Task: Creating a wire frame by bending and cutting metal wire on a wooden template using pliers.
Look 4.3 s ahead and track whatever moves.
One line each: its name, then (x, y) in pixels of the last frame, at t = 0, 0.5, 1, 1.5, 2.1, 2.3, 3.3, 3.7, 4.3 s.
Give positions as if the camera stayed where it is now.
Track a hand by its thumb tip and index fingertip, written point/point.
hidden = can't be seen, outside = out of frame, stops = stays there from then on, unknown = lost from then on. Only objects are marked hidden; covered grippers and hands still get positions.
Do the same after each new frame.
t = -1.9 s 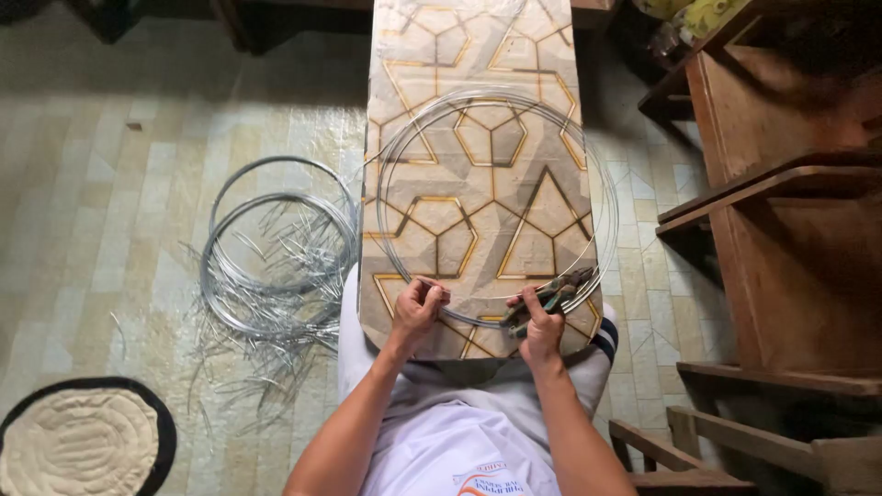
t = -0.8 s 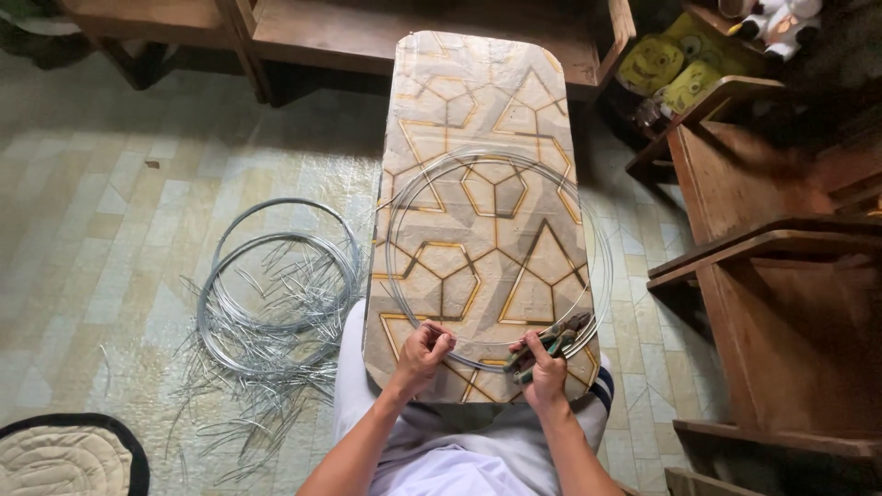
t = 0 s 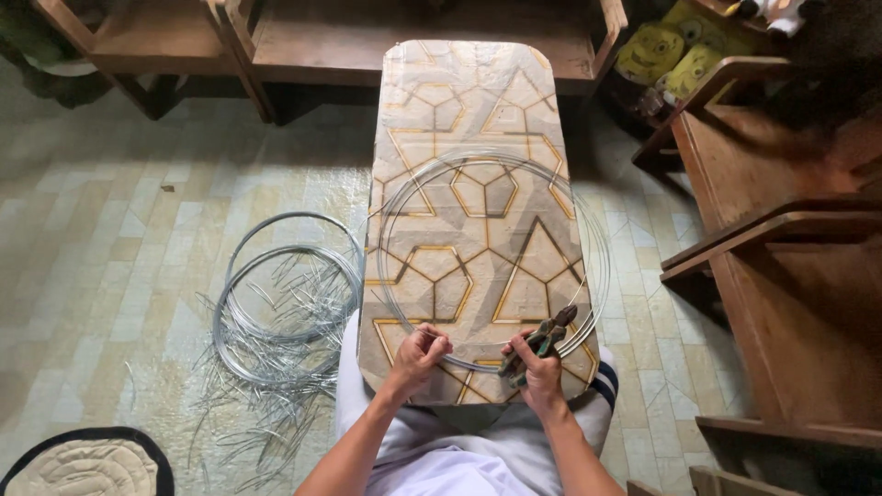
left hand: (445, 338)/(445, 341) (447, 335)/(450, 337) (452, 340)/(449, 340) (460, 345)/(467, 351) (468, 349)/(465, 356) (472, 352)/(462, 359) (475, 351)/(461, 357) (473, 354)/(461, 359) (484, 357)/(481, 352)

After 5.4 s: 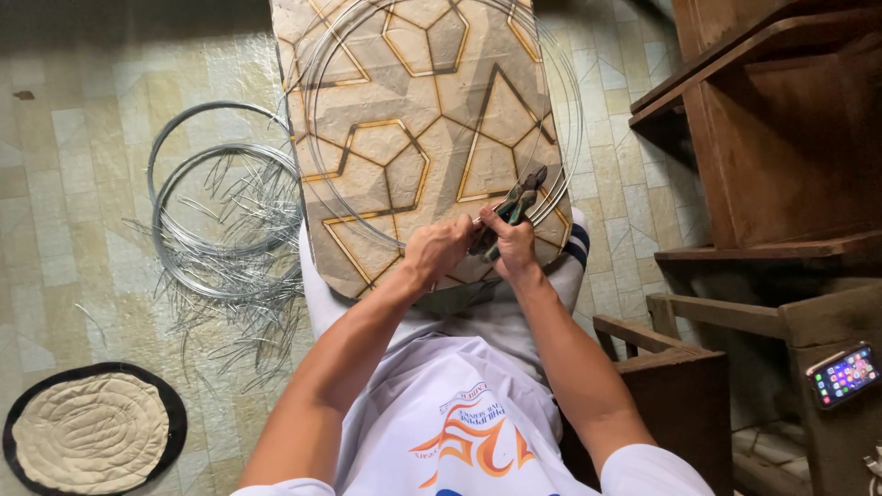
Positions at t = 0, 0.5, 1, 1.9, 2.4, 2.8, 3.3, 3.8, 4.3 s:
green-handled cutting pliers: (513, 207) (514, 210) (518, 209) (518, 209) (516, 206) (496, 206) (487, 239) (483, 240) (479, 245)
left hand: (467, 237)/(460, 234) (469, 238)/(465, 229) (475, 233)/(461, 231) (434, 244)/(438, 243) (460, 225)/(457, 223) (436, 202)/(427, 203) (446, 223)/(438, 221) (446, 230)/(439, 226) (446, 237)/(436, 230)
right hand: (479, 210)/(486, 212) (482, 207)/(492, 209) (481, 209)/(491, 211) (485, 207)/(493, 205) (482, 210)/(490, 204) (475, 230)/(477, 207) (488, 269)/(486, 255) (484, 266)/(486, 260) (473, 270)/(478, 268)

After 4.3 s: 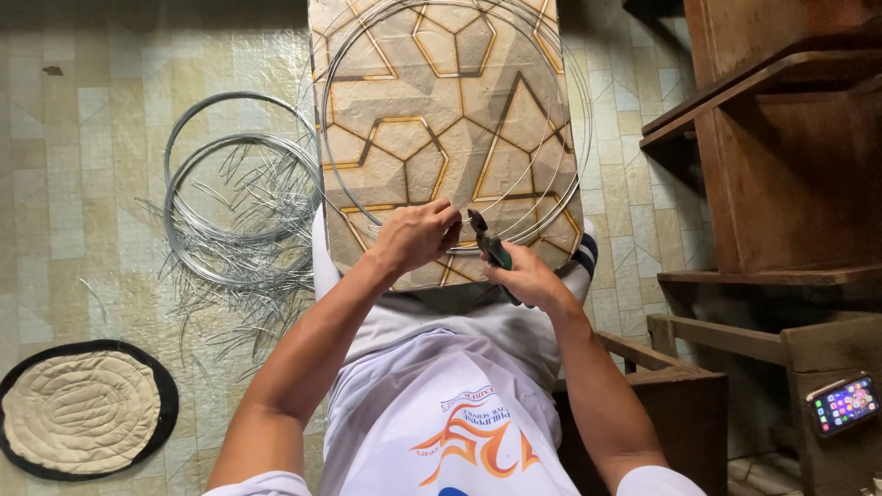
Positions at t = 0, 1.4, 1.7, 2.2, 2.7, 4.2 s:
green-handled cutting pliers: (491, 245) (522, 232) (547, 199) (547, 208) (537, 206) (521, 239)
left hand: (459, 234)/(450, 226) (460, 212)/(458, 215) (462, 243)/(464, 245) (307, 238)/(291, 249) (314, 181)/(320, 181) (312, 119)/(312, 97)
right hand: (483, 269)/(488, 268) (500, 233)/(497, 245) (520, 197)/(524, 194) (520, 209)/(524, 201) (512, 212)/(515, 202) (499, 232)/(506, 228)

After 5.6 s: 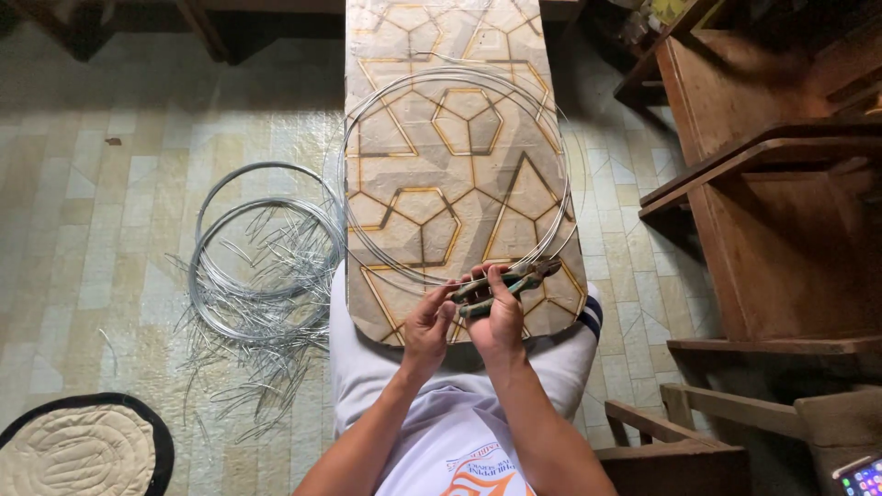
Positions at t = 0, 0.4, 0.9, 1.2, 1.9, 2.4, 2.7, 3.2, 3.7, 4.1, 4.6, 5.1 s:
green-handled cutting pliers: (507, 284) (549, 271) (522, 291) (542, 279) (547, 277) stops
left hand: (452, 302)/(454, 282) (413, 274)/(427, 278) (384, 239)/(397, 247) (408, 253)/(416, 252) (447, 290)/(451, 291) (444, 290)/(447, 288) (447, 289)/(447, 287) (448, 286)/(447, 286) (452, 290)/(451, 287) (457, 295)/(464, 293) (463, 303)/(462, 304) (469, 303)/(469, 299)
right hand: (491, 265)/(496, 268) (524, 256)/(533, 258) (498, 278)/(507, 281) (517, 267)/(525, 268) (522, 268)/(530, 268) stops

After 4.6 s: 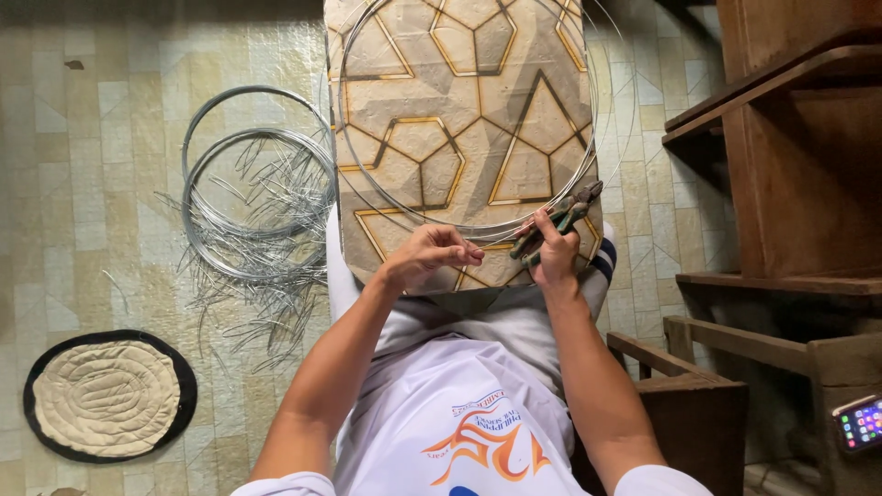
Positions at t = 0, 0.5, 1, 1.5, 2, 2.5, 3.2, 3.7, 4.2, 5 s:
left hand: (467, 251)/(466, 251) (472, 249)/(473, 245) (474, 255)/(484, 266) (479, 244)/(481, 264) (476, 251)/(466, 266) (473, 244)/(461, 258) (476, 243)/(465, 257) (476, 239)/(468, 255) stops

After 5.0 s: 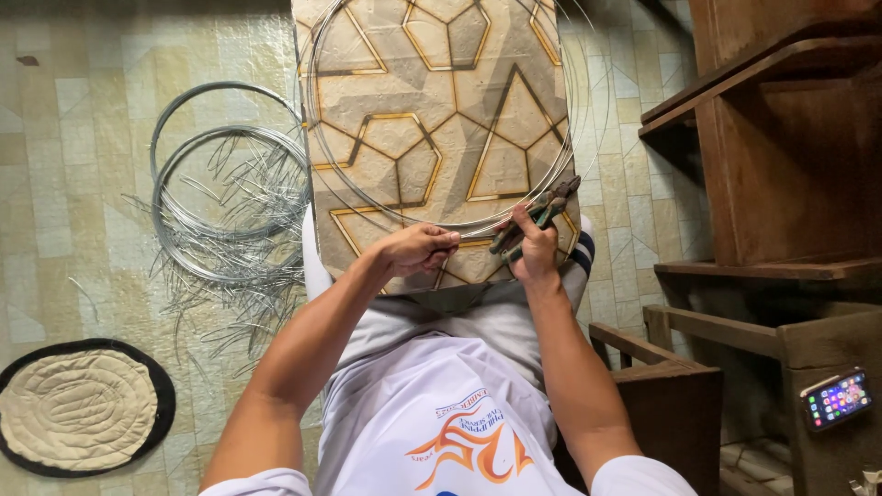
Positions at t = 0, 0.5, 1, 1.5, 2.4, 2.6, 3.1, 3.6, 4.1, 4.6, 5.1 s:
green-handled cutting pliers: (539, 214) (538, 214) (532, 219) (526, 226) (500, 262) (495, 261) (491, 257) (483, 251) (482, 261) (478, 261) (534, 233)
left hand: (460, 235)/(453, 251) (458, 231)/(455, 247) (459, 232)/(445, 224) (437, 240)/(437, 234) (432, 229)/(427, 232) (434, 233)/(428, 236) (437, 237)/(429, 241) (460, 238)/(461, 217) (483, 231)/(478, 230) (478, 227)/(472, 228) (470, 246)/(471, 242)
right hand: (513, 206)/(519, 209) (514, 206)/(519, 211) (508, 204)/(513, 210) (505, 210)/(508, 216) (489, 279)/(494, 278) (486, 279)/(492, 279) (482, 277)/(491, 278) (465, 274)/(476, 272) (470, 267)/(478, 270) (467, 273)/(468, 265) (508, 233)/(506, 237)

